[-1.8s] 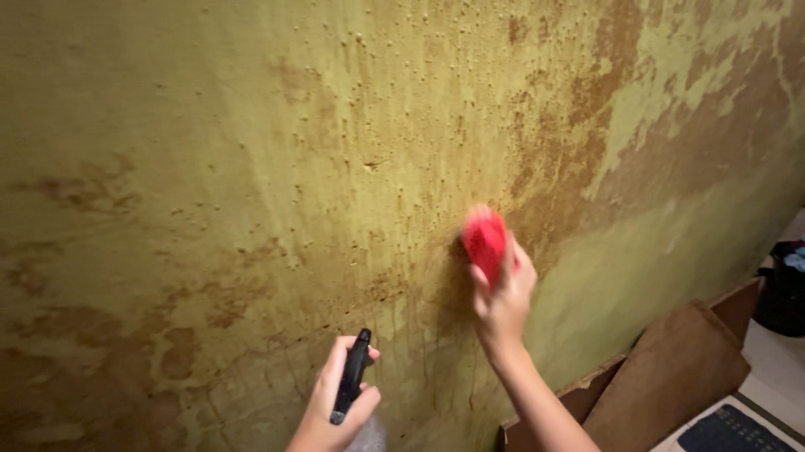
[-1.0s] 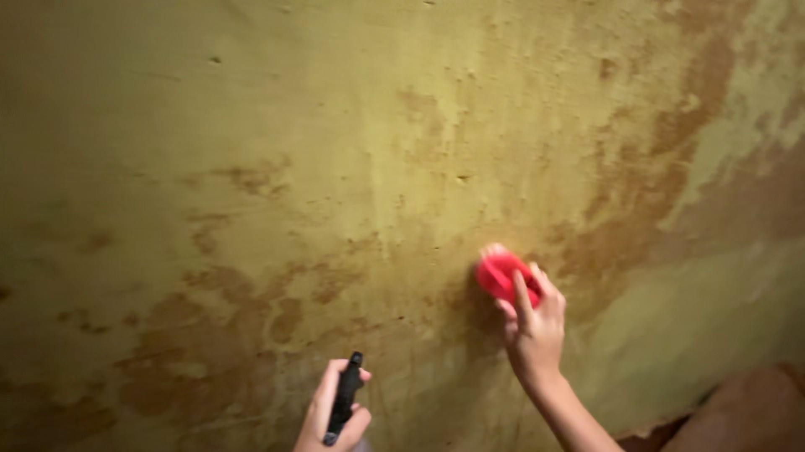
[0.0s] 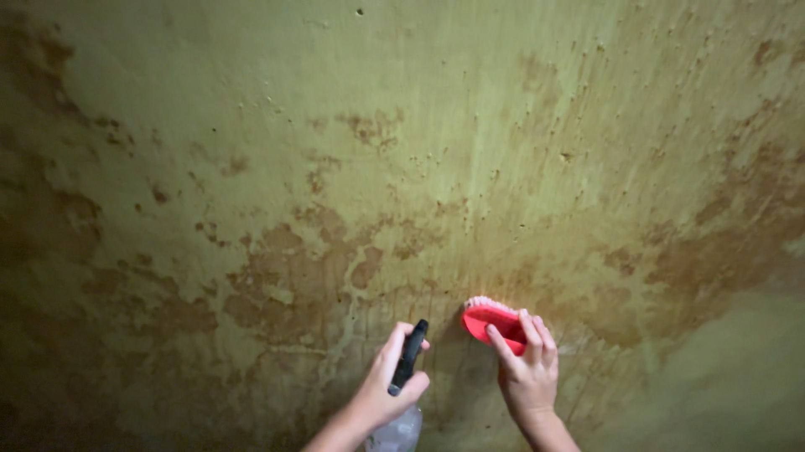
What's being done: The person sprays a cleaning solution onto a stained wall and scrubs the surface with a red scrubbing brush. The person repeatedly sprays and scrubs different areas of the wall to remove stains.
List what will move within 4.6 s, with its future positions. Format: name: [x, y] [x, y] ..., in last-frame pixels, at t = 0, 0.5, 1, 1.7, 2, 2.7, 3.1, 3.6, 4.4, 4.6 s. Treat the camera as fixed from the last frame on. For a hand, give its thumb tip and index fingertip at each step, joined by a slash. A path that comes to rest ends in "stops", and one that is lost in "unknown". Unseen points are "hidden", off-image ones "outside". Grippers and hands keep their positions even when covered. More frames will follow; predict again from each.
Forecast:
red scrubbing brush: [496, 325] [497, 326] [503, 331] [519, 348] [513, 284] [545, 311] [519, 285] [420, 329] [406, 334] [430, 303]
clear spray bottle with black nozzle: [401, 392] [411, 404] [407, 432] [402, 412] [397, 424] [389, 420] [384, 414] [347, 413] [335, 413] [333, 416]
left hand: [421, 373]/[418, 339] [434, 388]/[431, 353] [429, 398]/[429, 375] [425, 371]/[422, 355] [417, 383]/[415, 363] [406, 382]/[403, 360] [398, 379]/[394, 357] [360, 377]/[349, 351] [349, 378]/[338, 351] [346, 381]/[334, 354]
right hand: [509, 345]/[492, 323] [511, 350]/[494, 326] [500, 353]/[510, 328] [518, 364]/[528, 340] [527, 308]/[519, 293] [550, 313]/[536, 305] [512, 311]/[520, 292] [439, 342]/[427, 330] [427, 348]/[406, 328] [443, 327]/[436, 302]

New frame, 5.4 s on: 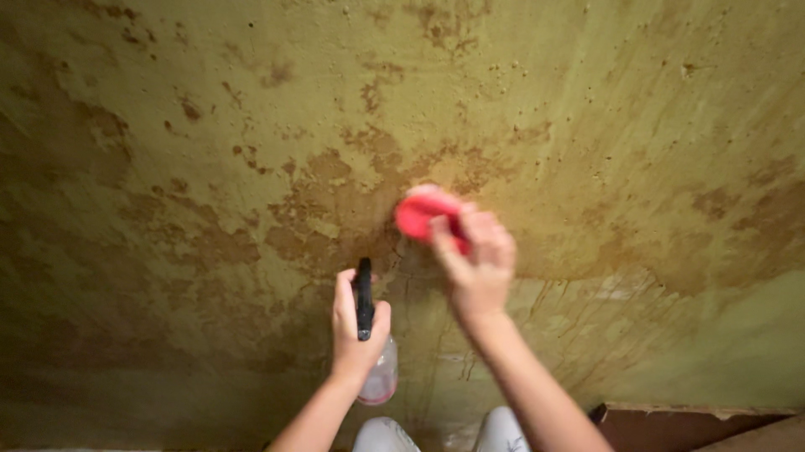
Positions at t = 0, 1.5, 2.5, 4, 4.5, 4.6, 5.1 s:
red scrubbing brush: [434, 220] [526, 220] [582, 309] [733, 305] outside outside outside
clear spray bottle with black nozzle: [371, 335] [384, 343] [443, 359] [656, 343] [669, 365] [681, 369] [710, 364]
left hand: [380, 306]/[362, 278] [394, 318]/[381, 285] [439, 371]/[443, 333] [623, 331]/[627, 298] [643, 359]/[645, 325] [650, 362]/[650, 328] [672, 364]/[675, 330]
right hand: [457, 255]/[446, 230] [510, 250]/[529, 230] [592, 312]/[589, 300] [735, 306]/[800, 291] outside outside [802, 323]/outside

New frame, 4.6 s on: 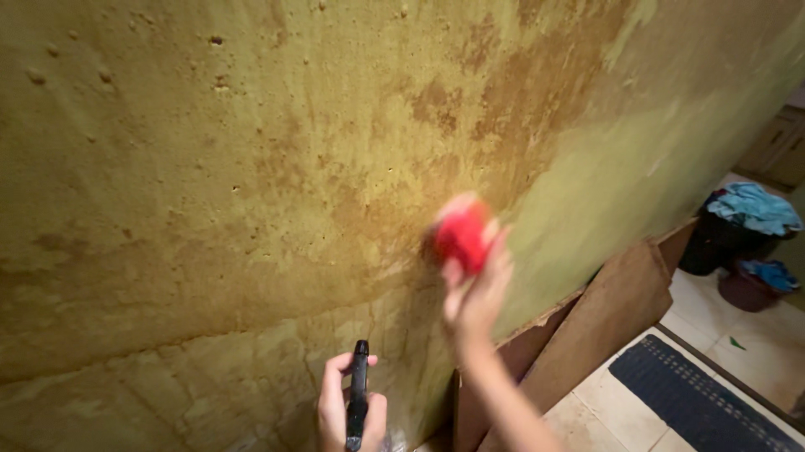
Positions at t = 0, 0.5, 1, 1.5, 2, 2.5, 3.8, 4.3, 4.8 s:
red scrubbing brush: [464, 236] [471, 276] [535, 208] [524, 172] [476, 277] [396, 336] outside outside outside
clear spray bottle with black nozzle: [361, 411] [408, 368] [426, 373] [392, 411] [357, 442] outside outside stops
left hand: [369, 393]/[357, 359] [390, 380]/[380, 345] [419, 380]/[410, 345] [415, 390]/[406, 354] [402, 403]/[381, 365] outside/[368, 436] outside outside outside
right hand: [456, 268]/[507, 243] [464, 281]/[523, 256] [504, 238]/[570, 210] [499, 221]/[568, 193] [450, 294]/[492, 267] [391, 363]/[411, 334] outside outside outside

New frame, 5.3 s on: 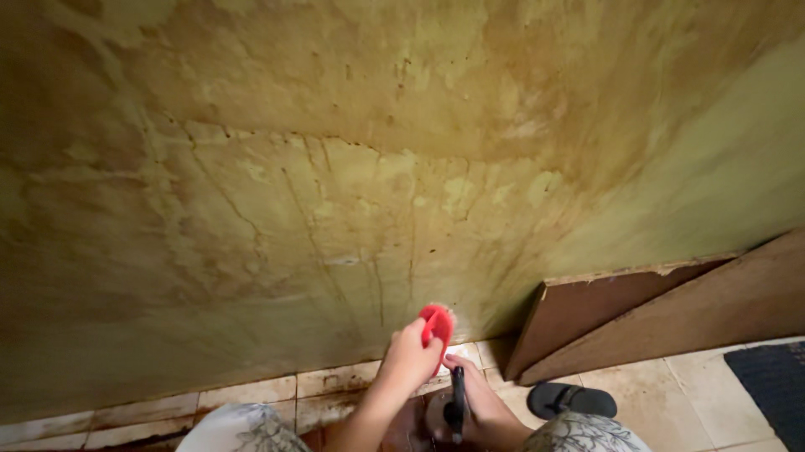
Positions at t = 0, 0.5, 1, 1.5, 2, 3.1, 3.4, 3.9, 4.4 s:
red scrubbing brush: [434, 336] [435, 339] [506, 209] [538, 185] [544, 180] [680, 210] [641, 204] [570, 201] [535, 200]
clear spray bottle with black nozzle: [452, 409] [528, 357] [656, 295] [726, 250] [721, 249] outside [800, 263] [727, 270] [733, 281]
left hand: [434, 336]/[429, 334] [437, 336]/[431, 327] [522, 226]/[509, 222] [560, 207]/[550, 201] [559, 203]/[552, 197] [699, 257]/[695, 246] [655, 230]/[651, 218] [594, 224]/[585, 217] [563, 222]/[550, 218]
right hand: [442, 423]/[447, 364] [512, 343]/[510, 306] [612, 278]/[603, 247] [650, 243]/[644, 208] [632, 236]/[633, 209] [711, 256]/[746, 223] [698, 252]/[713, 217] [641, 259]/[638, 224] [644, 272]/[639, 237]

